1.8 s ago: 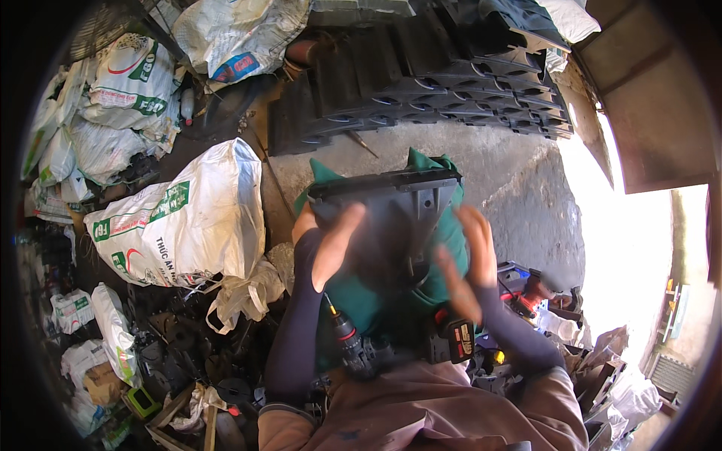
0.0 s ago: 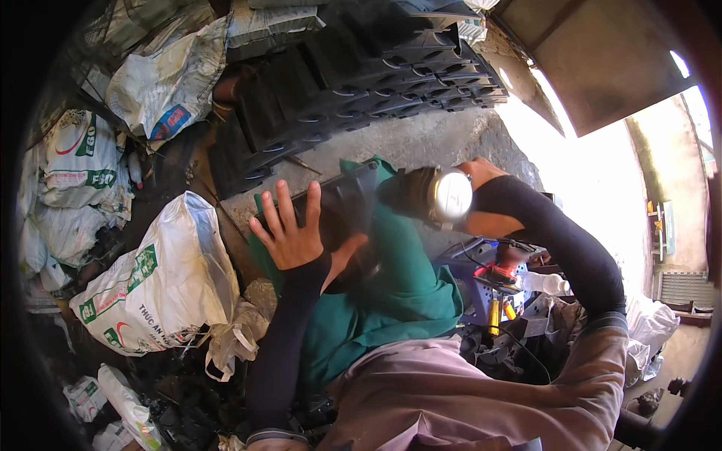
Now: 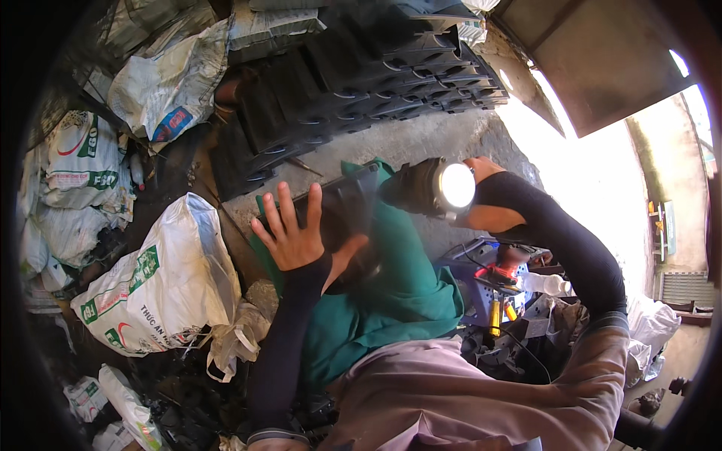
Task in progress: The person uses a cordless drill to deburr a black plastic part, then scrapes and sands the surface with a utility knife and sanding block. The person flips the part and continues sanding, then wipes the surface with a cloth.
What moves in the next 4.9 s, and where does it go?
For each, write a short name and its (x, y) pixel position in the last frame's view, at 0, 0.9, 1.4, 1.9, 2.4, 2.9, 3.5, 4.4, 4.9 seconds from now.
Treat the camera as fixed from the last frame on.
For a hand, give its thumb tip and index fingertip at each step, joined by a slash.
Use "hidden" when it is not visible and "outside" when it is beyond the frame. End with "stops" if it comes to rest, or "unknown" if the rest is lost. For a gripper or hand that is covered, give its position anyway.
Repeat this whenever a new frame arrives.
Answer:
black plastic horn-shaped part: (336, 220) (339, 217) (339, 219) (338, 219) (340, 216) (337, 219) (334, 225) (313, 233) (313, 233)
cordless drill: (438, 189) (427, 237) (453, 258) (422, 287) (466, 240) (422, 197) (433, 219) (423, 258) (375, 265)
left hand: (361, 235)/(315, 185) (364, 228)/(318, 185) (361, 228)/(320, 182) (361, 227)/(324, 182) (364, 227)/(319, 178) (364, 228)/(320, 182) (364, 246)/(322, 186) (426, 306)/(393, 237) (458, 294)/(455, 263)
right hand: (452, 216)/(452, 189) (453, 253)/(436, 233) (466, 286)/(456, 256) (442, 301)/(431, 265) (472, 271)/(468, 245) (434, 230)/(434, 208) (450, 247)/(456, 223) (426, 283)/(417, 256) (423, 281)/(424, 261)

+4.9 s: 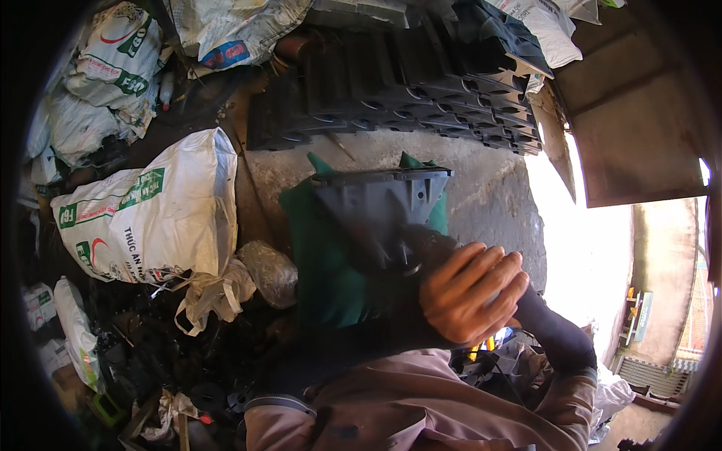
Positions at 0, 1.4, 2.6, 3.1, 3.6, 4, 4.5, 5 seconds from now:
black plastic horn-shaped part: (381, 212) (381, 212) (383, 217) (382, 198) (379, 195) (384, 198) (383, 200) (391, 208)
cordless drill: (446, 259) (435, 288) (476, 285) (425, 249) (428, 253) (413, 250) (394, 259) (432, 276)
left hand: (511, 302)/(519, 274) (496, 331)/(502, 304) (324, 197)/(307, 189) (341, 184)/(322, 190) (341, 187)/(329, 195) (332, 183)/(326, 199) (338, 181)/(333, 190) (350, 205)/(333, 220)
right hand: (457, 289)/(460, 272) (465, 318)/(466, 294) (474, 316)/(473, 269) (434, 284)/(432, 239) (430, 270)/(431, 245) (414, 277)/(413, 252) (411, 287)/(401, 245) (435, 294)/(434, 274)

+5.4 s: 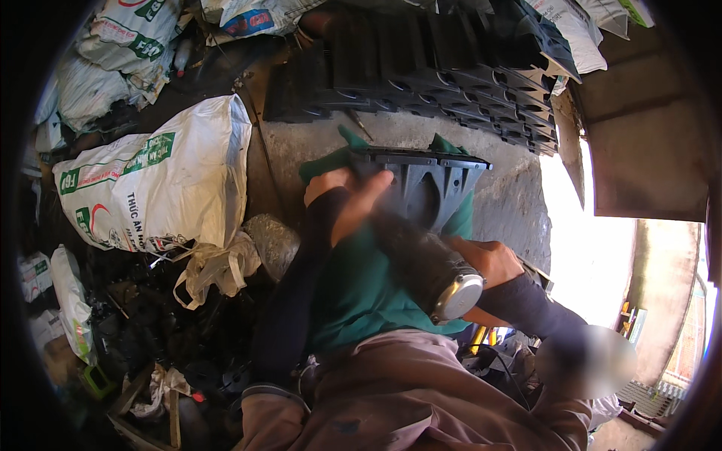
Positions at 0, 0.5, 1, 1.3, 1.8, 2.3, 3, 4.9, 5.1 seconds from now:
cordless drill: (438, 276) (472, 287) (456, 294) (442, 300) (470, 337) (366, 353) (374, 341) (379, 327) (375, 324)
left hand: (381, 180)/(366, 180) (381, 177)/(364, 184) (378, 180)/(360, 183) (380, 178)/(366, 176) (380, 176)/(357, 182) (307, 195)/(302, 203) (234, 263)/(233, 263) (210, 266)/(215, 259) (208, 262)/(214, 255)
right hand: (446, 296)/(444, 255) (471, 310)/(463, 272) (458, 315)/(457, 276) (451, 316)/(454, 276) (481, 338)/(470, 309) (389, 352)/(368, 328) (396, 355)/(382, 322) (404, 336)/(394, 304) (403, 332)/(392, 300)

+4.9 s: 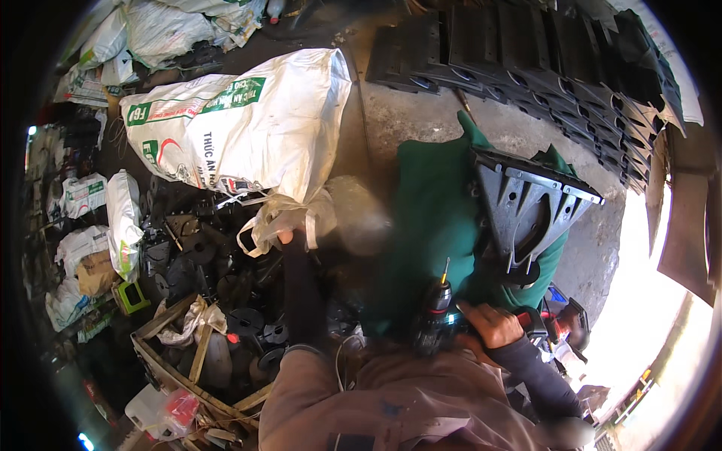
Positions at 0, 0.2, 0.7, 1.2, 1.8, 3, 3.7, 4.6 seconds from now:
handful of silver screws: hidden hidden hidden (444, 253) (512, 236) (491, 206) hidden (478, 216)
left hand: (281, 212)/(289, 206) (280, 208)/(288, 202) (286, 231)/(289, 229) (432, 240)/(441, 223) (511, 225)/(531, 223) (507, 180)/(521, 177) (531, 228)/(516, 232) (481, 192)/(497, 189)
right hand: (462, 338)/(464, 305) (463, 335)/(465, 302) (464, 326)/(465, 297) (485, 280)/(482, 261) (590, 248)/(588, 243) (562, 202)/(557, 200) (537, 251)/(532, 240) (547, 237)/(545, 231)

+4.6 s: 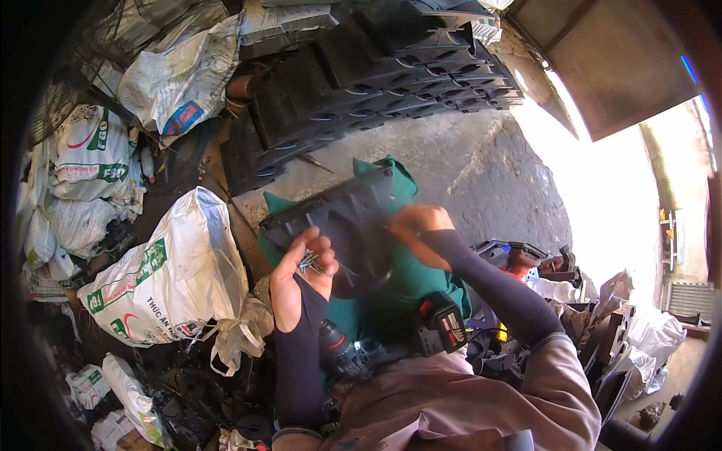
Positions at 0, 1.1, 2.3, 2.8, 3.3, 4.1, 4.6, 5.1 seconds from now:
handful of silver screws: (308, 262) (304, 247) hidden (293, 260) hidden hidden hidden hidden
pointed blade tool with orange-black handles: hidden hidden hidden hidden (507, 296) (491, 275) (434, 250) (423, 236)
left hand: (298, 244)/(310, 232) (301, 229)/(314, 222) (324, 223)/(339, 221) (292, 230)/(304, 238) (331, 224)/(344, 232) (417, 293)/(413, 270) (427, 297)/(424, 276) (317, 210)/(318, 208)
right hand: (396, 229)/(395, 224) (387, 224)/(395, 222) (382, 339)/(375, 322) (509, 239)/(513, 235) (492, 292)/(495, 280) (503, 275)/(506, 269) (428, 270)/(423, 259) (432, 252)/(433, 240)

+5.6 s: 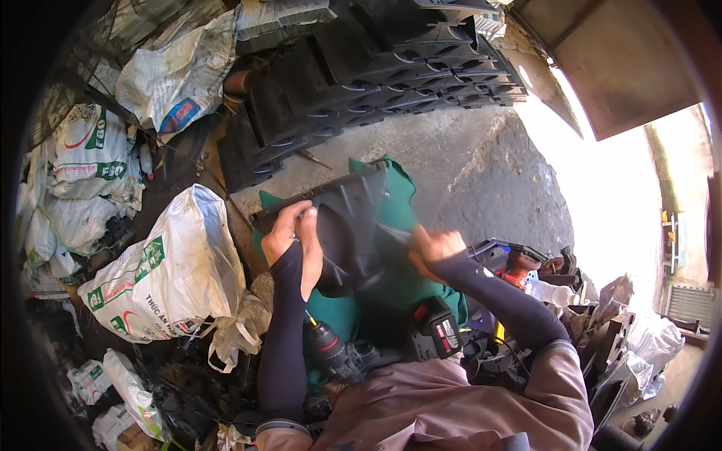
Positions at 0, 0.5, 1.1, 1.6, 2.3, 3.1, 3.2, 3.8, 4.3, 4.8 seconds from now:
handful of silver screws: hidden hidden (329, 276) hidden hidden (299, 251) (299, 251) hidden hidden hidden
pointed blade tool with orange-black handles: (406, 239) (409, 273) hidden hidden hidden (404, 293) stops
left hand: (309, 213)/(306, 207) (304, 218)/(313, 225) (308, 235)/(350, 244) (318, 245)/(358, 239) (302, 231)/(353, 237) (304, 243)/(307, 230) (303, 239)/(307, 231) (309, 233)/(309, 236) (303, 234)/(307, 236) (331, 247)/(328, 239)
right hand: (417, 258)/(421, 244) (419, 284)/(420, 270) (382, 309)/(378, 303) (359, 277)/(345, 267) (352, 272)/(340, 260) (393, 258)/(387, 254) (391, 259)/(384, 254) (384, 260)/(386, 256) (381, 256)/(387, 246) (352, 255)/(346, 254)

